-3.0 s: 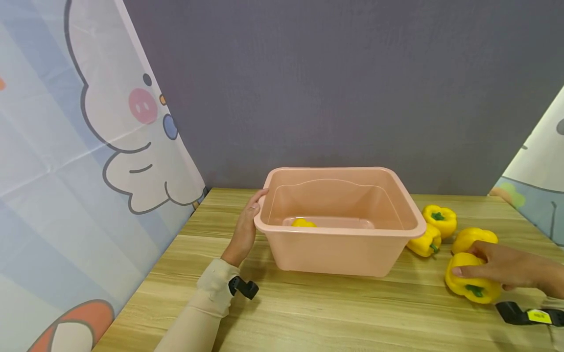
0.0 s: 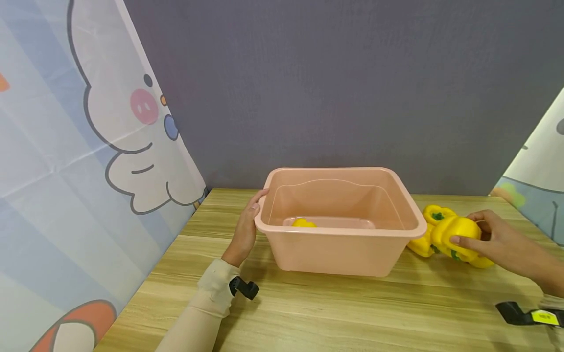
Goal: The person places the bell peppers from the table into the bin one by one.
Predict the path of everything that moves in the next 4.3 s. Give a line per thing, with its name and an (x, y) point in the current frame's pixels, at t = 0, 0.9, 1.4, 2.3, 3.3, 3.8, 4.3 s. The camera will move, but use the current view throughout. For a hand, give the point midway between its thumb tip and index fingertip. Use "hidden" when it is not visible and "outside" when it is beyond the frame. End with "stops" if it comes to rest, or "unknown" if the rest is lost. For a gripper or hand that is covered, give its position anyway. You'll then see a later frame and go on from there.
yellow bell pepper: (457, 239) (456, 232) (456, 229) (456, 215) (452, 203) (450, 200) (444, 198)
right hand: (470, 232) (470, 227) (470, 225) (468, 214) (469, 203) (473, 200) (467, 200)

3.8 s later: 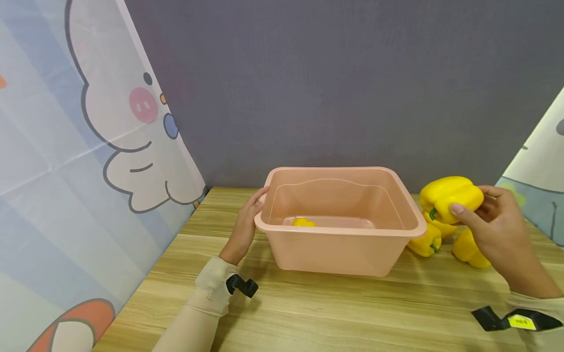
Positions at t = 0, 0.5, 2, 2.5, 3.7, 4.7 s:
yellow bell pepper: (450, 199) (444, 198) (428, 196) (416, 187) (398, 177) (381, 165)
right hand: (473, 200) (467, 199) (445, 197) (435, 186) (413, 168) (393, 151)

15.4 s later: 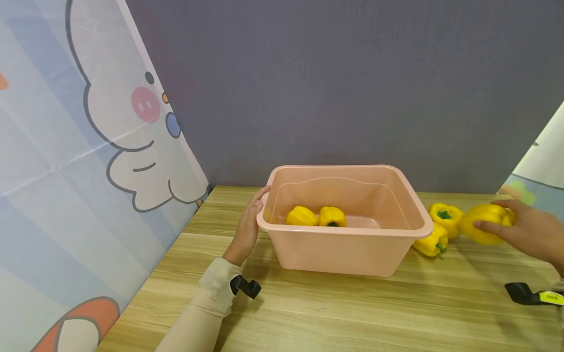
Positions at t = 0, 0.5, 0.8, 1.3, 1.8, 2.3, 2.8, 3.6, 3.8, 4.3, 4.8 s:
yellow bell pepper: hidden (473, 221) (465, 219) (457, 216) (452, 209) (454, 200) (455, 194) (446, 187) (444, 187) (438, 188) (434, 186)

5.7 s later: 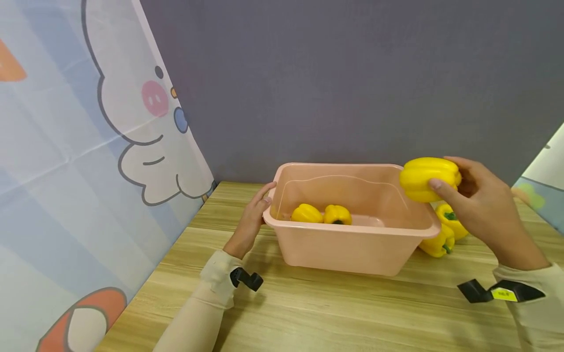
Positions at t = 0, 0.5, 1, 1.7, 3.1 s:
yellow bell pepper: (429, 180) (421, 176) (411, 170) (392, 168) (374, 172)
right hand: (447, 171) (438, 166) (426, 159) (399, 156) (372, 159)

